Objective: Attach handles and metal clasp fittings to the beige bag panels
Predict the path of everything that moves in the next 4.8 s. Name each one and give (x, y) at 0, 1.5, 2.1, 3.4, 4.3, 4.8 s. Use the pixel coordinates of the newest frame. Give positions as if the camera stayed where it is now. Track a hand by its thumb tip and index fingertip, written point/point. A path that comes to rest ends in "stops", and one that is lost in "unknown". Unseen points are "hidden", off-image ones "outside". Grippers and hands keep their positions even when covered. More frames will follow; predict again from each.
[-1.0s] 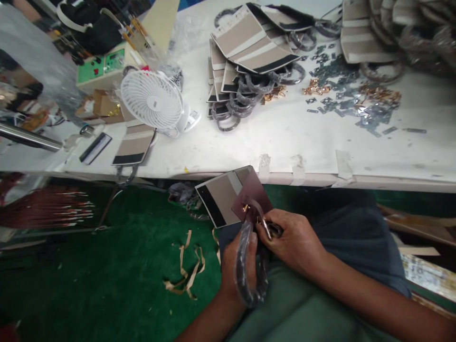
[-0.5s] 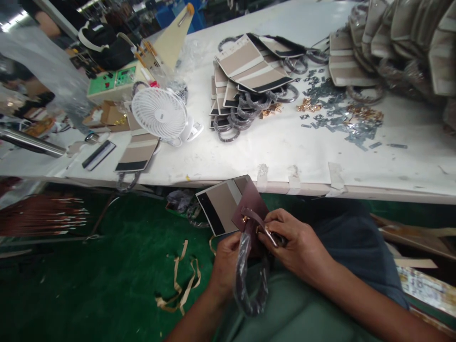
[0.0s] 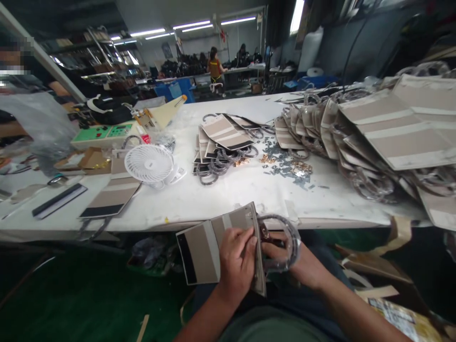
beige and burgundy bag panel with handle: (219, 249) (265, 248) (248, 242) (223, 229) stops
flat metal hand tool: hidden hidden (306, 269) (290, 283) hidden hidden
left hand: (253, 240)/(258, 231) (274, 219)/(278, 212) (246, 200)/(256, 188) (260, 220)/(264, 209) (273, 259)/(266, 222) (266, 255)/(267, 221)

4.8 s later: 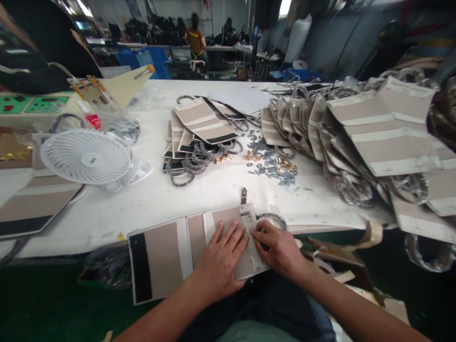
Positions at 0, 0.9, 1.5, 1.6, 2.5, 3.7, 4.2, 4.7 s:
beige and burgundy bag panel with handle: (198, 253) (196, 252) (196, 251) (196, 252) (193, 241) (197, 252) stops
small gray metal backing strip: (298, 189) (295, 190) (257, 219) (248, 234) hidden hidden hidden hidden
left hand: (248, 278)/(250, 237) (247, 278)/(247, 235) (248, 282)/(247, 236) (248, 282)/(247, 236) (238, 259)/(244, 234) (248, 279)/(245, 235) (249, 282)/(250, 242) (248, 282)/(252, 243)
right hand: (257, 239)/(247, 235) (296, 188)/(298, 189) (264, 216)/(262, 213) (254, 229)/(252, 232) (267, 206)/(266, 208) (260, 222)/(255, 222) (252, 232)/(247, 236) (252, 232)/(249, 235)

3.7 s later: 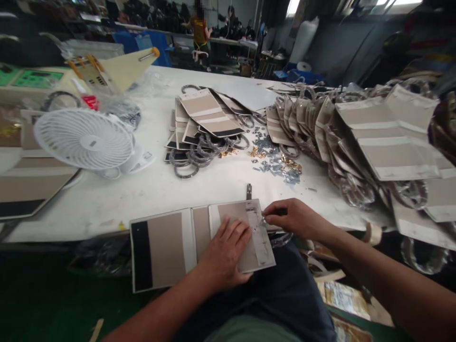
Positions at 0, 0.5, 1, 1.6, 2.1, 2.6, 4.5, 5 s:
beige and burgundy bag panel with handle: (202, 244) (202, 244) (202, 243) (203, 241) (203, 242) (205, 244) (302, 286) (269, 243)
flat metal hand tool: hidden hidden hidden (273, 216) (253, 223) (248, 230) (362, 277) (313, 253)
left hand: (253, 273)/(252, 230) (255, 276)/(257, 237) (253, 277)/(258, 238) (253, 277)/(259, 238) (253, 277)/(258, 239) (253, 277)/(257, 239) (275, 226)/(273, 213) (246, 209)/(257, 214)
right hand: (269, 217)/(264, 218) (259, 227)/(254, 231) (258, 227)/(255, 230) (292, 184)/(289, 201) (250, 204)/(255, 224) (234, 215)/(251, 234) (363, 207)/(329, 222) (302, 207)/(291, 215)

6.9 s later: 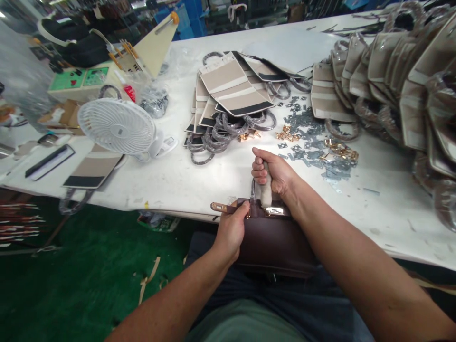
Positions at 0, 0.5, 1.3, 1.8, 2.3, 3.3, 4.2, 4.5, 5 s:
beige and burgundy bag panel with handle: (272, 241) (275, 243) hidden outside (296, 334) (307, 265) (305, 293) (305, 286) (308, 290)
flat metal hand tool: (266, 187) (266, 187) hidden hidden hidden hidden (249, 238) (254, 242) (305, 238)

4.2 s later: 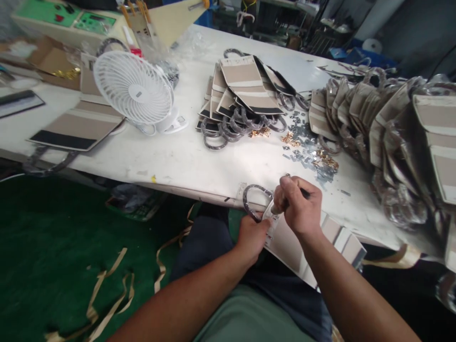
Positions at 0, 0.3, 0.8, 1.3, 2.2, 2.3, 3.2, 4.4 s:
beige and burgundy bag panel with handle: (312, 253) (311, 248) (313, 251) (318, 248) (318, 244) (317, 245) (311, 243) (312, 252)
flat metal hand tool: (281, 204) (283, 208) (320, 208) hidden hidden hidden hidden hidden
small gray metal backing strip: (345, 193) (345, 193) (345, 193) hidden hidden hidden (342, 188) (285, 194)
left hand: (277, 219)/(278, 219) (275, 220)/(277, 220) (280, 221)/(278, 218) (262, 219)/(252, 193) (272, 211)/(280, 191) (272, 211)/(280, 192) (277, 220)/(280, 193) (281, 197)/(279, 192)
right hand: (282, 180)/(286, 204) (285, 190)/(291, 214) (299, 198)/(300, 214) (294, 203)/(287, 201) (290, 209)/(283, 202) (289, 209)/(283, 202) (347, 192)/(341, 191) (288, 197)/(287, 201)

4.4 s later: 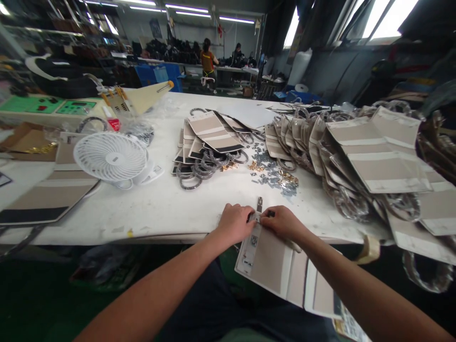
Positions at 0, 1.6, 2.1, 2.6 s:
beige and burgundy bag panel with handle: (292, 269) (288, 258) (282, 257) hidden
flat metal hand tool: hidden hidden (264, 203) (254, 204)
right hand: (262, 220)/(262, 224) (253, 183)/(262, 202) (262, 182)/(270, 201) (252, 189)/(261, 205)

